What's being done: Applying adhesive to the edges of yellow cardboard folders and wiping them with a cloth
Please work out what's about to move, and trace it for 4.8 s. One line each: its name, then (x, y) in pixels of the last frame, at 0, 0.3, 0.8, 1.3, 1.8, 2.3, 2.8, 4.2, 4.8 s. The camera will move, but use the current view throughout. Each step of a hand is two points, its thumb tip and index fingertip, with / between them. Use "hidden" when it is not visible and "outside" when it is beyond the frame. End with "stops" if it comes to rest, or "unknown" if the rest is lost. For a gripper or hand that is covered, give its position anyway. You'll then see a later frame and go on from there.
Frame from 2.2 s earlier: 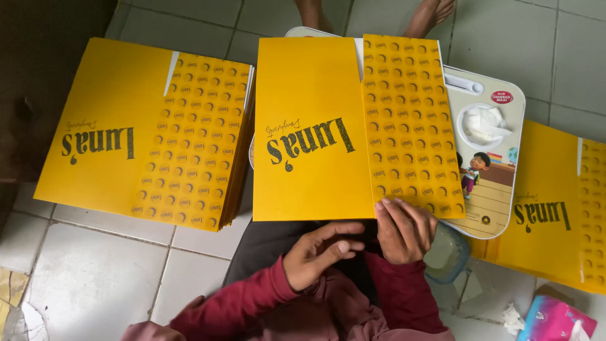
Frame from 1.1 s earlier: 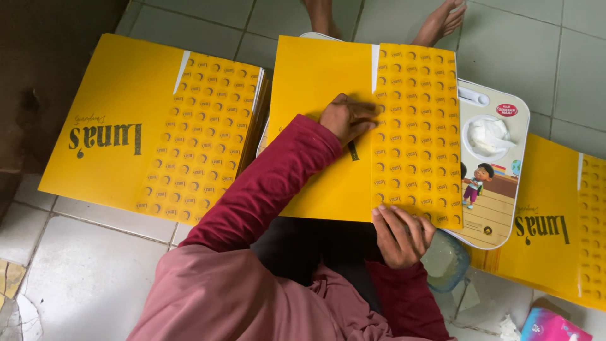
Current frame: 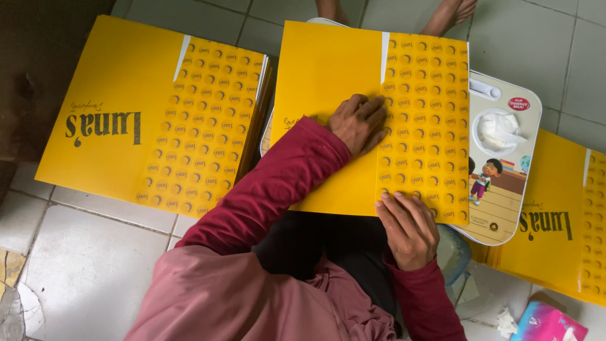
yellow Luna's cardboard folder: (372, 124) (371, 123) (373, 123) (374, 124) (374, 121) (374, 122) (375, 120) (366, 111) (367, 110)
crumpled white tissue: (499, 131) (499, 131) (499, 131) (499, 131) (499, 131) (499, 131) (499, 131) (391, 178) (387, 163)
left hand: (386, 131)/(386, 111) (385, 135)/(383, 115) (386, 135)/(381, 116) (389, 154)/(383, 112) (391, 153)/(389, 116) (392, 168)/(389, 114) (393, 168)/(387, 113) (386, 154)/(384, 102) (391, 145)/(386, 104)
right hand: (384, 209)/(376, 205) (383, 210)/(376, 205) (385, 211)/(377, 205) (386, 211)/(378, 205) (390, 212)/(381, 205) (385, 213)/(382, 205) (384, 213)/(383, 205) (393, 197)/(383, 187) (389, 186)/(380, 175)

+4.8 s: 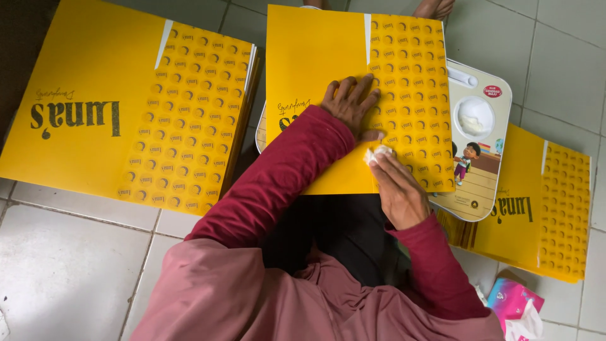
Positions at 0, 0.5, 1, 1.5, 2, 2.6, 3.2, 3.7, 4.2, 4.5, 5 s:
yellow Luna's cardboard folder: (358, 102) (358, 101) (356, 103) (356, 103) (358, 103) (357, 99) (358, 100) (356, 100) (357, 97) (355, 101) (353, 88)
crumpled white tissue: (378, 154) (377, 131) (374, 149) (373, 104) (377, 68) (384, 163) (388, 168) (387, 169) (374, 153) (374, 160) (414, 151)
left hand: (380, 137)/(375, 97) (362, 103)/(377, 94) (358, 93)/(369, 81) (356, 92)/(370, 75) (357, 84)/(362, 63) (376, 136)/(379, 89) (376, 139)/(381, 89) (381, 152)/(377, 90) (381, 145)/(377, 90) (381, 152)/(377, 91) (382, 142)/(374, 81)
right hand: (381, 176)/(372, 166) (378, 150)/(371, 141) (379, 174)/(369, 161) (377, 124)/(367, 115) (380, 93)/(369, 82) (382, 193)/(378, 175) (390, 182)/(387, 182) (389, 186)/(384, 184) (374, 178)/(368, 165) (372, 183)/(369, 172) (406, 179)/(405, 160)

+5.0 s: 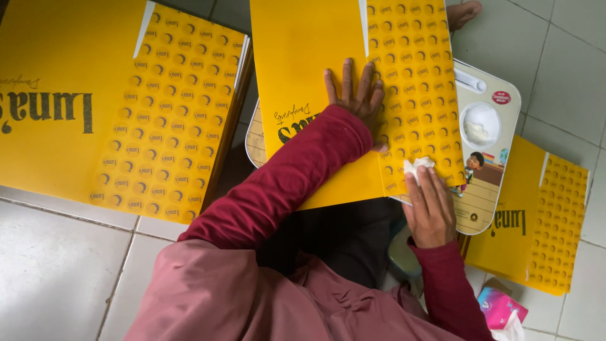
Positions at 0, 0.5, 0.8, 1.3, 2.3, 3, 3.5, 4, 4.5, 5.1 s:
yellow Luna's cardboard folder: (356, 93) (352, 122) (352, 116) stops
crumpled white tissue: (418, 167) (411, 186) (392, 196) (384, 169) (391, 192) (382, 193) (378, 152) (373, 107) (370, 58) (384, 187)
left hand: (383, 153)/(380, 86) (378, 174)/(375, 106) (380, 170)/(376, 101) (383, 134)/(379, 95) (391, 170)/(376, 98) (387, 176)/(377, 99) (364, 130)/(373, 93) (363, 137)/(368, 97) (365, 137)/(356, 76) (360, 136)/(361, 87)
right hand: (406, 194)/(407, 175) (405, 213)/(399, 197) (385, 226)/(382, 209) (385, 191)/(378, 178) (392, 207)/(390, 205) (392, 213)/(380, 205) (387, 171)/(374, 163) (378, 130)/(366, 124) (371, 81)/(363, 75) (391, 213)/(378, 201)

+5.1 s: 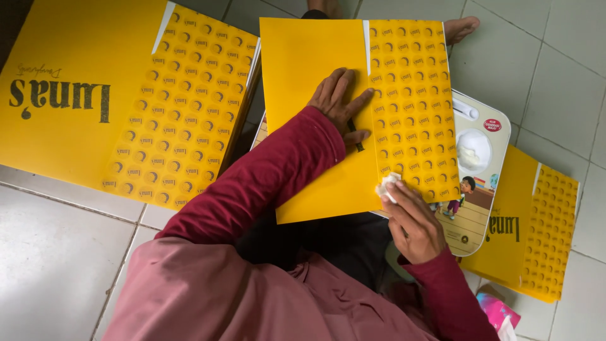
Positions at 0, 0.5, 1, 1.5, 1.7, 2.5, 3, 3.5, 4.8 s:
crumpled white tissue: (388, 186) (400, 187) (378, 200) (383, 199) (385, 197) (385, 198) (447, 113) (441, 81) (450, 85)
left hand: (366, 137)/(368, 91) (368, 138)/(374, 94) (358, 162)/(372, 119) (359, 224)/(361, 207) (359, 219)/(363, 203) (364, 213)/(368, 206) (371, 205)/(366, 211) (379, 210)/(376, 165) (379, 212)/(378, 166)
right hand: (394, 211)/(382, 199) (402, 209)/(396, 199) (389, 222)/(377, 212) (389, 217)/(379, 214) (391, 210)/(382, 208) (390, 214)/(381, 211) (461, 104)/(450, 83) (455, 58)/(442, 41) (446, 59)/(453, 64)

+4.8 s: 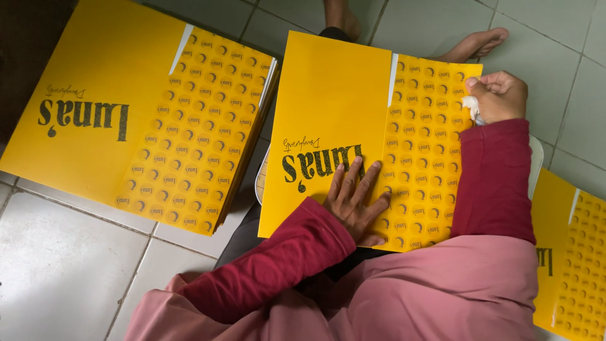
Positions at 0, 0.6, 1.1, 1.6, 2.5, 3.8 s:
crumpled white tissue: (472, 107) (469, 106) (470, 107) (454, 99) (390, 145) (388, 140)
left hand: (387, 247)/(389, 194) (390, 247)/(389, 193) (389, 243)/(382, 177) (381, 242)/(380, 186) (380, 240)/(379, 192) (382, 240)/(379, 178)
right hand: (468, 79)/(475, 85) (468, 79)/(476, 83) (467, 79)/(475, 85) (455, 83)/(465, 89) (392, 161)/(381, 158) (394, 160)/(380, 156)

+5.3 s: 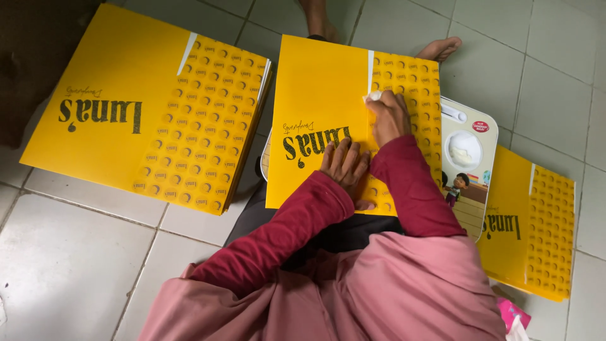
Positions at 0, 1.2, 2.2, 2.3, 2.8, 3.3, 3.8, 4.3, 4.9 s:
yellow Luna's cardboard folder: (357, 128) (357, 127) (358, 115) (359, 114) stops
crumpled white tissue: (373, 97) (376, 129) (376, 118) (375, 127) (377, 147) (379, 125) (378, 126) (380, 121) (377, 100)
left hand: (374, 210)/(366, 155) (379, 210)/(367, 142) (364, 204)/(367, 176) (365, 205)/(367, 175) (363, 184)/(361, 176) (357, 179)/(361, 176) (359, 176)/(362, 171) stops
right hand: (378, 112)/(369, 109) (384, 146)/(372, 141) (382, 134)/(371, 128) (382, 142)/(370, 136) (386, 164)/(370, 155) (384, 145)/(371, 136) (383, 145)/(370, 136) (382, 143)/(371, 128) (382, 120)/(369, 108)

